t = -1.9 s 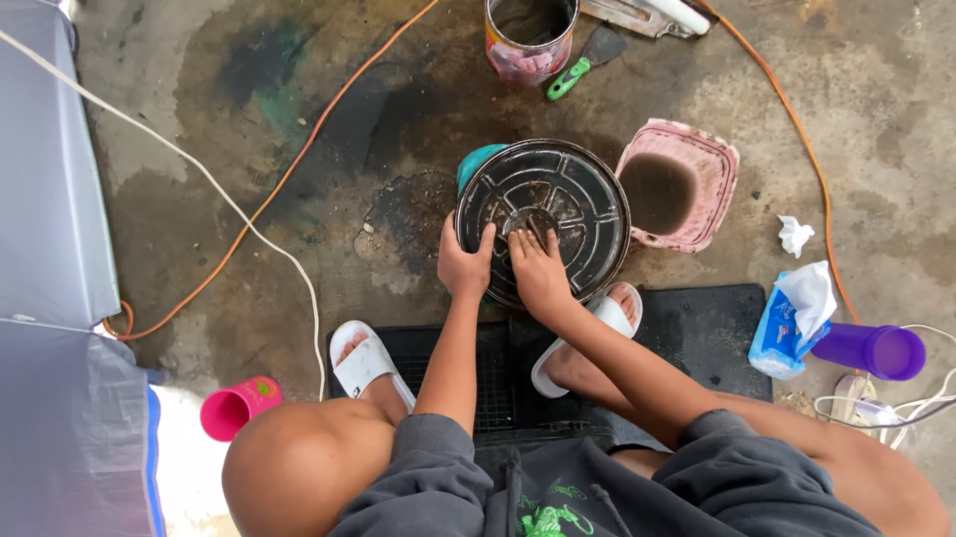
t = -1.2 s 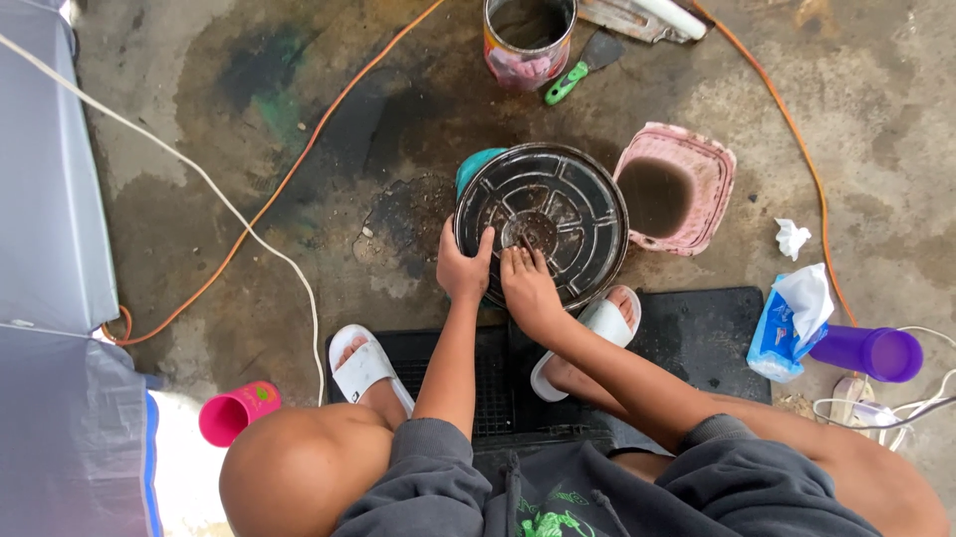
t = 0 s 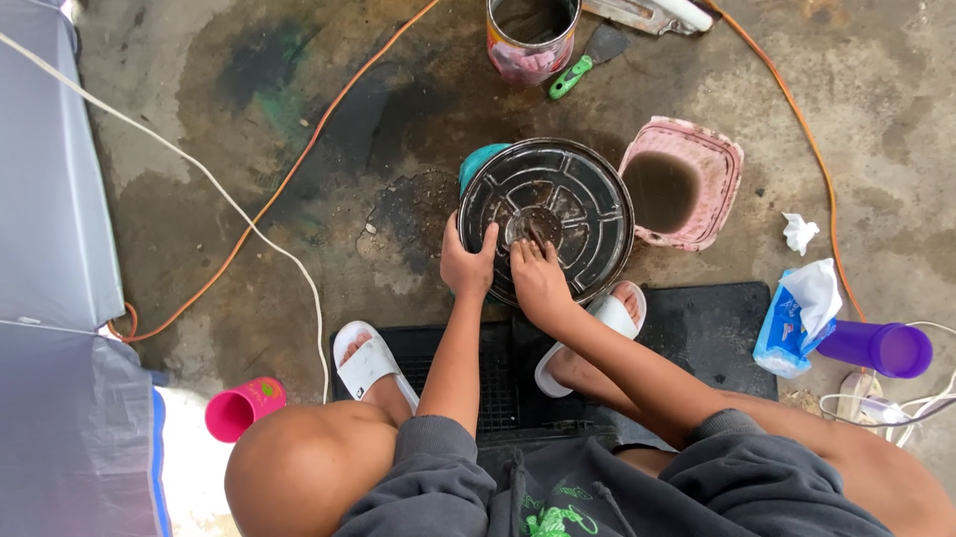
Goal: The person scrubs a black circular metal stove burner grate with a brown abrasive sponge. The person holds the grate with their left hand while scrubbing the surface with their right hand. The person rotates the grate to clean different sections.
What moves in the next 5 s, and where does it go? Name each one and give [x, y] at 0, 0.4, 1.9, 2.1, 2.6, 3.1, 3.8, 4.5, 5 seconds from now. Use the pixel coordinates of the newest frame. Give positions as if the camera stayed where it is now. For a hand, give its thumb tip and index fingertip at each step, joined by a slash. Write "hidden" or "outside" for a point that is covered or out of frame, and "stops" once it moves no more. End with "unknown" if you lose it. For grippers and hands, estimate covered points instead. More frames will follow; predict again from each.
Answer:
right hand: [525, 270]/[516, 244] [519, 269]/[511, 245] [519, 263]/[515, 238] [522, 259]/[515, 233] [519, 262]/[513, 238] [517, 272]/[511, 251] [526, 255]/[520, 236] [527, 268]/[523, 248] [486, 297]/[525, 240]

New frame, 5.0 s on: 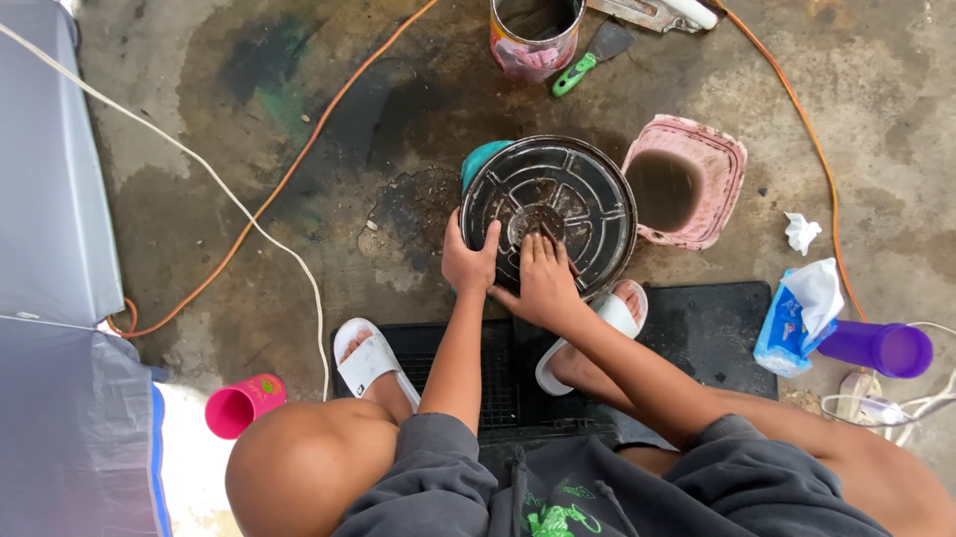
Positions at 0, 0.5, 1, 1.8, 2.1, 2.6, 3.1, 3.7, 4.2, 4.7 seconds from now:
right hand: [487, 295]/[526, 238] [485, 318]/[524, 239] [483, 321]/[526, 240] [503, 287]/[530, 233] [504, 298]/[531, 234] [499, 291]/[532, 226] [502, 275]/[537, 225] [501, 278]/[523, 229] [492, 284]/[522, 230] [494, 274]/[522, 232]

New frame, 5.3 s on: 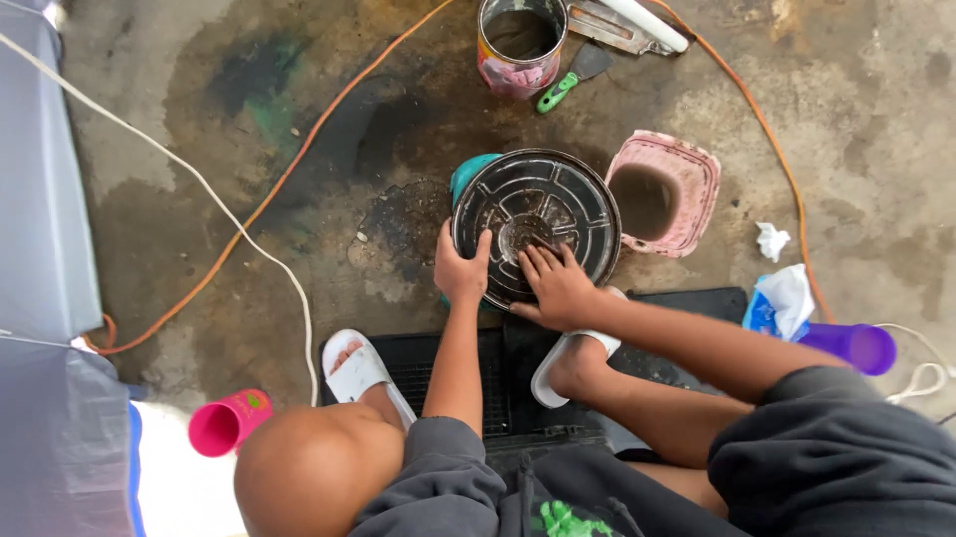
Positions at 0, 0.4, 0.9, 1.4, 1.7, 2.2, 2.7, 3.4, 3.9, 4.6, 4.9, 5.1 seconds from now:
brown abrasive sponge: [550, 248] [552, 228] [551, 220] [544, 222] [541, 224] [538, 224] [539, 225] hidden hidden hidden hidden hidden
right hand: [508, 309]/[521, 254] [532, 293]/[532, 233] [554, 249]/[542, 242] [554, 256]/[531, 246] [551, 247]/[534, 235] [542, 251]/[528, 240] [546, 245]/[525, 230] [546, 261]/[526, 252] [543, 261]/[525, 253] [551, 245]/[530, 237] [547, 259]/[526, 250] [551, 244]/[533, 236]

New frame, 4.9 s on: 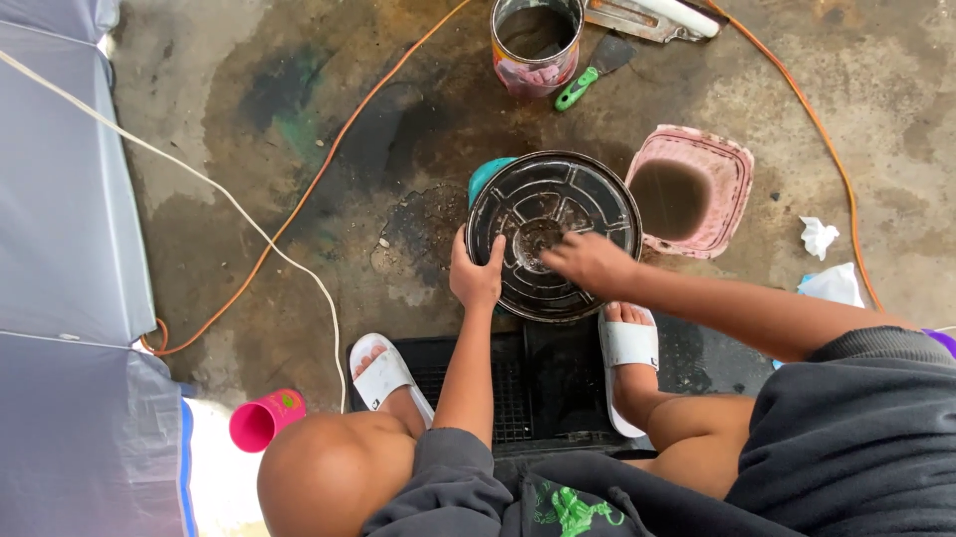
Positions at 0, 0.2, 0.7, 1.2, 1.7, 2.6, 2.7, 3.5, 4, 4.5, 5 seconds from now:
right hand: [564, 265]/[542, 256] [568, 249]/[549, 241] [571, 242]/[553, 235] [575, 242]/[554, 234] [572, 261]/[553, 255] [571, 245]/[557, 239] [571, 243]/[557, 235] [570, 246]/[559, 238] [572, 233]/[565, 230] [592, 226]/[574, 216] [594, 240]/[569, 220]

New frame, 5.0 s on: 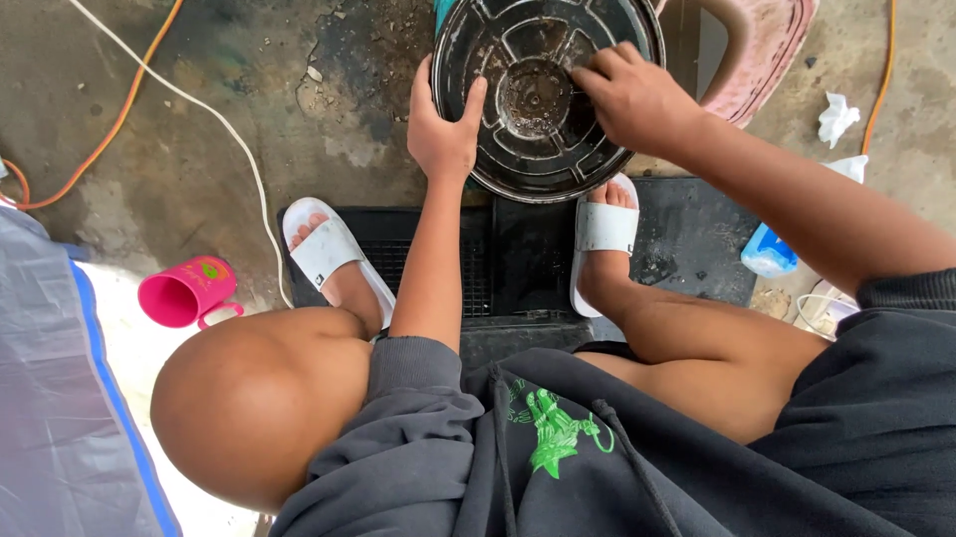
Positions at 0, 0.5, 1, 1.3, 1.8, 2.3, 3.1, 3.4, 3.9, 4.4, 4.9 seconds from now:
brown abrasive sponge: [580, 72] [567, 103] [541, 100] [548, 105] [533, 99] [532, 109] [530, 96] [532, 101] [550, 111] [551, 112] [534, 111]
right hand: [599, 97]/[571, 63] [584, 129]/[561, 106] [553, 129]/[526, 110] [566, 126]/[536, 108] [556, 111]/[524, 91] [546, 132]/[524, 111] [549, 110]/[534, 98] [548, 119]/[527, 98] [563, 139]/[555, 132] [563, 134]/[563, 131] [558, 126]/[528, 110]

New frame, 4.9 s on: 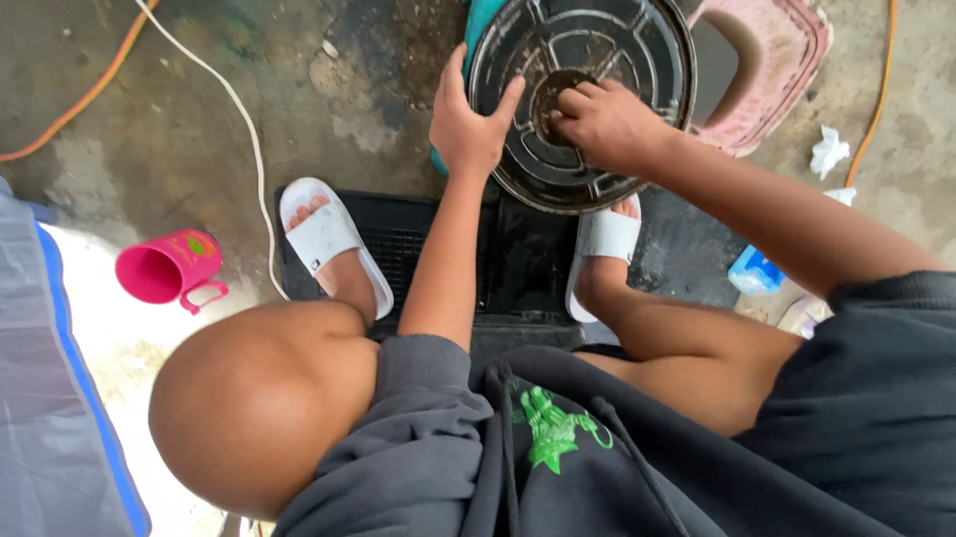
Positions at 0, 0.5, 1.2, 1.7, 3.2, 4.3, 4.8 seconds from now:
brown abrasive sponge: [557, 115] [572, 117] [558, 107] [555, 110] hidden [560, 84] [546, 96]
right hand: [579, 133]/[551, 113] [597, 134]/[565, 134] [562, 125]/[560, 117] [577, 134]/[549, 105] [608, 99]/[610, 102] [568, 89]/[554, 75] [559, 120]/[531, 105]

